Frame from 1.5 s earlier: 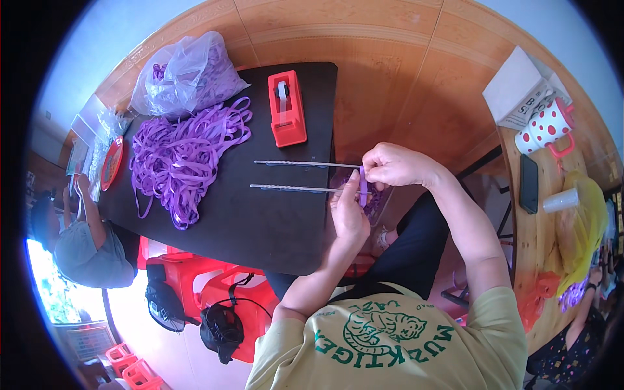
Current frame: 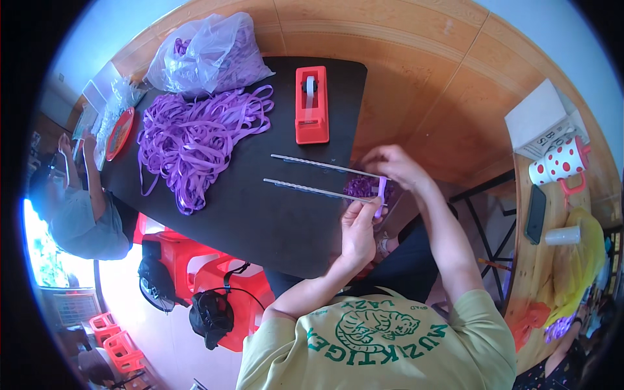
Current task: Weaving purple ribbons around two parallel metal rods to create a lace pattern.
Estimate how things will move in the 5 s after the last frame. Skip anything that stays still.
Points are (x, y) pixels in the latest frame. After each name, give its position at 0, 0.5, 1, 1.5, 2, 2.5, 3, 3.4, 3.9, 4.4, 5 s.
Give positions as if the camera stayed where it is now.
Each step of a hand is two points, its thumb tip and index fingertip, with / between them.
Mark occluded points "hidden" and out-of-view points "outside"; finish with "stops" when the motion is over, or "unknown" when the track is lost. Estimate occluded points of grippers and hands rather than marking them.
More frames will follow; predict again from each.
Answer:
long purple ribbon strand: hidden hidden hidden hidden hidden hidden hidden hidden (221, 147) (275, 229) (276, 207)
left hand: (374, 202)/(377, 201) (378, 200)/(381, 193) (379, 200)/(382, 193) (376, 200)/(378, 198) (371, 200)/(374, 197) (375, 200)/(378, 198) (397, 242)/(400, 245) (312, 276)/(314, 271) (256, 168)/(257, 162) (307, 265)/(312, 252) (176, 117)/(176, 111)
right hand: (369, 170)/(363, 165) (377, 187)/(373, 188) (376, 186)/(383, 185) (383, 189)/(386, 190) (392, 183)/(380, 184) (389, 186)/(379, 185) (392, 184)/(385, 185) (400, 168)/(398, 168) (425, 173)/(425, 166) (315, 235)/(294, 231) (349, 269)/(341, 268)

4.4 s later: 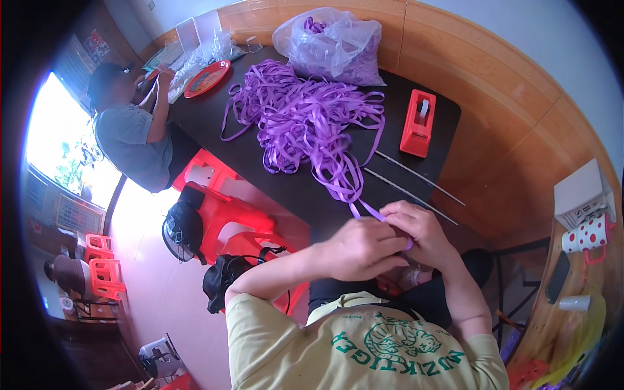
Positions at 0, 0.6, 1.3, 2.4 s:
long purple ribbon strand: (371, 210) (375, 193) (406, 224) (447, 274)
left hand: (388, 250)/(400, 239) (294, 82)/(295, 78) (333, 154)/(340, 144) (359, 153)/(368, 136)
right hand: (399, 229)/(387, 217) (423, 264)/(421, 259) (460, 277)/(461, 272) (474, 289)/(474, 284)

